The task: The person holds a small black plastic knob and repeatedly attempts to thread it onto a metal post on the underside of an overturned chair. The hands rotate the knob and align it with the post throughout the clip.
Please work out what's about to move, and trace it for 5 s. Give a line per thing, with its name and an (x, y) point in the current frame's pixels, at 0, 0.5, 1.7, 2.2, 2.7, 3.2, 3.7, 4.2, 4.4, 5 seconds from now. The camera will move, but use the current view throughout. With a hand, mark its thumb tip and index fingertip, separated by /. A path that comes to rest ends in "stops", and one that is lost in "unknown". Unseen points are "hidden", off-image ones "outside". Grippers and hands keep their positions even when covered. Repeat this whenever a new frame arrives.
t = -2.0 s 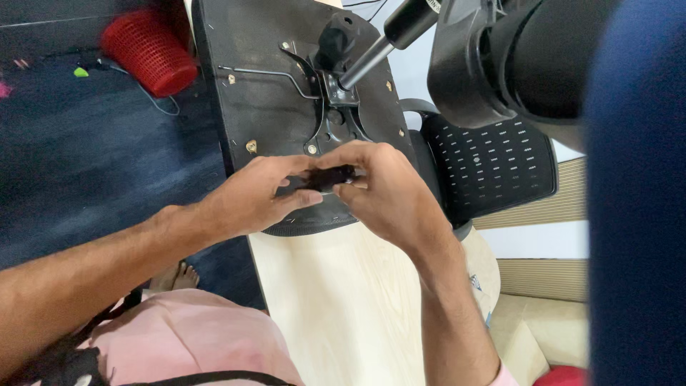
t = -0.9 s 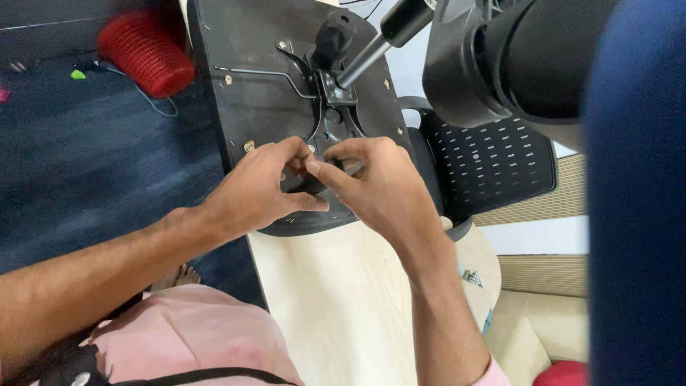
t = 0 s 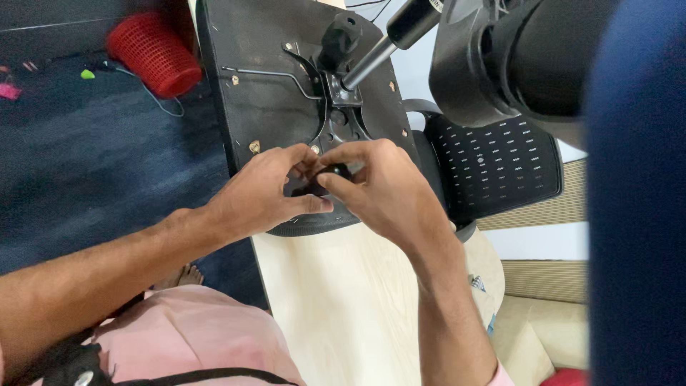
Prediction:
left hand: (325, 210)/(317, 174) (330, 203)/(330, 170) (328, 204)/(328, 170) (325, 200)/(334, 171) (334, 218)/(329, 184) (330, 205)/(330, 172) (328, 203)/(328, 161) (330, 205)/(329, 166) (331, 201)/(329, 170) (332, 201)/(336, 169)
right hand: (334, 185)/(331, 170) (324, 182)/(303, 157) (323, 182)/(301, 155) (338, 189)/(309, 164) (321, 157)/(336, 164) (316, 175)/(312, 155) (328, 177)/(325, 159) (336, 179)/(347, 173) (321, 172)/(335, 145) (318, 174)/(316, 155)

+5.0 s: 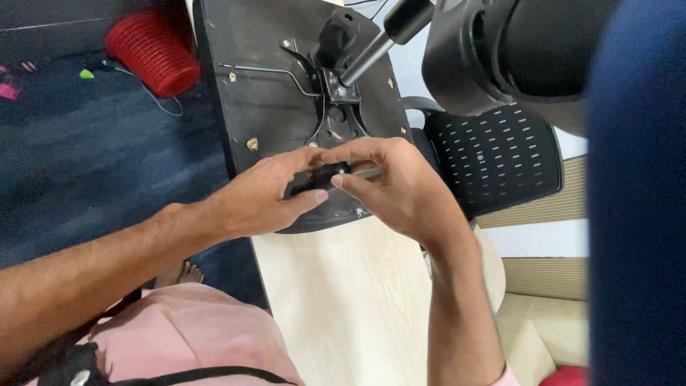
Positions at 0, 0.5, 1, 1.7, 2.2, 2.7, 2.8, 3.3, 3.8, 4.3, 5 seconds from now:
small black plastic knob-shaped handle: (326, 175) (321, 177) (318, 175) (326, 164) (317, 174) (317, 177) (317, 177) (311, 172) (310, 180) (303, 164) (311, 168)
left hand: (331, 198)/(335, 167) (331, 205)/(322, 162) (325, 199)/(318, 171) (325, 186)/(322, 153) (333, 199)/(325, 177) (324, 199)/(317, 187) (329, 196)/(321, 184) (321, 200)/(322, 182) (317, 204)/(319, 180) (311, 192)/(312, 168) (321, 199)/(316, 164)
right hand: (317, 172)/(315, 152) (319, 173)/(318, 160) (329, 174)/(341, 173) (326, 169)/(317, 143) (315, 172)/(312, 152) (324, 183)/(315, 171) (336, 186)/(314, 162) (312, 170)/(307, 152) (326, 181)/(289, 167) (308, 163)/(288, 141) (314, 166)/(324, 161)

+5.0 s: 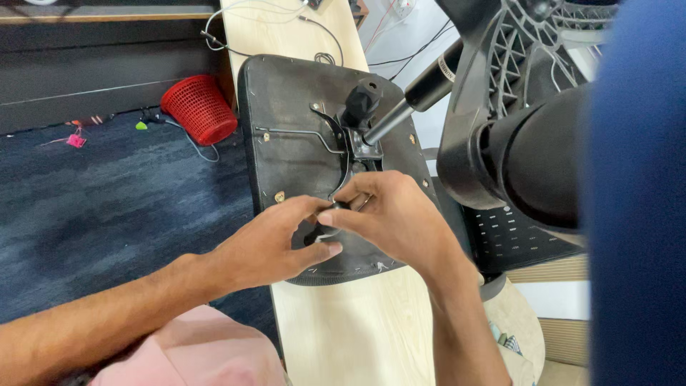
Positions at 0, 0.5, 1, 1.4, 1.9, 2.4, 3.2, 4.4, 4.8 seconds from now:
small black plastic knob-shaped handle: (327, 220) (329, 218) (326, 221) (322, 217) (321, 215) (327, 222) (332, 222) (333, 221) (340, 227)
left hand: (335, 250)/(332, 214) (331, 243)/(333, 210) (332, 244)/(333, 220) (333, 239)/(334, 212) (336, 240)/(329, 208) (340, 246)/(335, 211) (346, 249)/(340, 214) (346, 247)/(348, 212) (361, 245)/(356, 226)
right hand: (329, 220)/(340, 213) (335, 218)/(322, 204) (337, 223)/(330, 211) (327, 201)/(344, 210) (323, 213)/(339, 202) (339, 209)/(340, 209) (345, 216)/(338, 208) (352, 218)/(347, 204) (344, 215)/(355, 215)

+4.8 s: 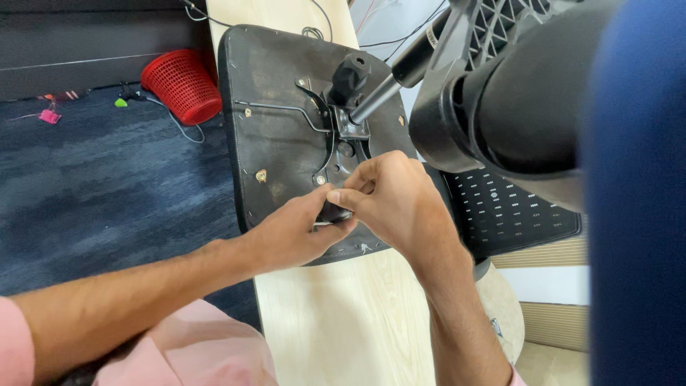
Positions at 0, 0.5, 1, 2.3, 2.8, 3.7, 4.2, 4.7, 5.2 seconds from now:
small black plastic knob-shaped handle: (332, 210) (321, 197) (325, 201) (319, 196) (320, 202) (317, 205) (327, 202) stops
left hand: (353, 228)/(348, 209) (338, 227)/(350, 203) (343, 218)/(340, 194) (331, 220)/(320, 179) (329, 224)/(316, 189) (337, 229)/(328, 189) (329, 227)/(319, 198) (326, 223)/(325, 194) (328, 225)/(326, 199)
right hand: (336, 197)/(347, 197) (320, 211)/(313, 178) (308, 197)/(326, 167) (325, 197)/(330, 192) (323, 192)/(350, 199) (325, 202)/(333, 199) (326, 209)/(337, 192) (314, 205)/(310, 181) (324, 207)/(316, 184)

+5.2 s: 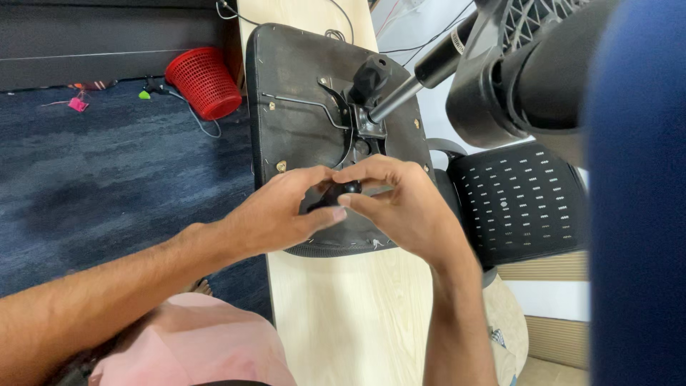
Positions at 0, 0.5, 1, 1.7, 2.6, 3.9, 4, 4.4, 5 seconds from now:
left hand: (340, 217)/(339, 191) (347, 218)/(341, 180) (342, 204)/(337, 184) (346, 215)/(342, 179) (339, 207)/(337, 175) (337, 208)/(342, 159) (342, 223)/(341, 159) (344, 219)/(345, 164) (344, 200)/(344, 156)
right hand: (339, 198)/(331, 175) (338, 190)/(344, 182) (336, 196)/(334, 172) (329, 186)/(332, 181) (330, 191)/(335, 170) (334, 192)/(325, 168) (330, 195)/(330, 175) (331, 193)/(332, 177) (334, 190)/(333, 167)

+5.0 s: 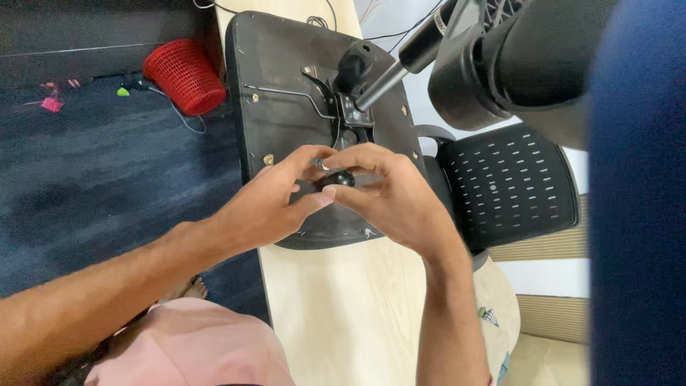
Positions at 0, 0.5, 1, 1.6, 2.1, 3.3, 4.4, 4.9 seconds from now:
small black plastic knob-shaped handle: (334, 181) (332, 187) (330, 190) (332, 182) (334, 178) (335, 178) (327, 186) (325, 192)
left hand: (335, 198)/(334, 154) (335, 205)/(335, 157) (337, 214)/(333, 161) (336, 203)/(335, 156) (332, 199)/(335, 157) (336, 195)/(338, 154) (341, 207)/(337, 155) (346, 216)/(342, 159)
right hand: (324, 189)/(323, 165) (331, 192)/(320, 172) (331, 195)/(331, 182) (325, 194)/(320, 167) (333, 185)/(326, 160) (333, 186)/(330, 164) (336, 184)/(340, 175) (333, 181)/(334, 178)

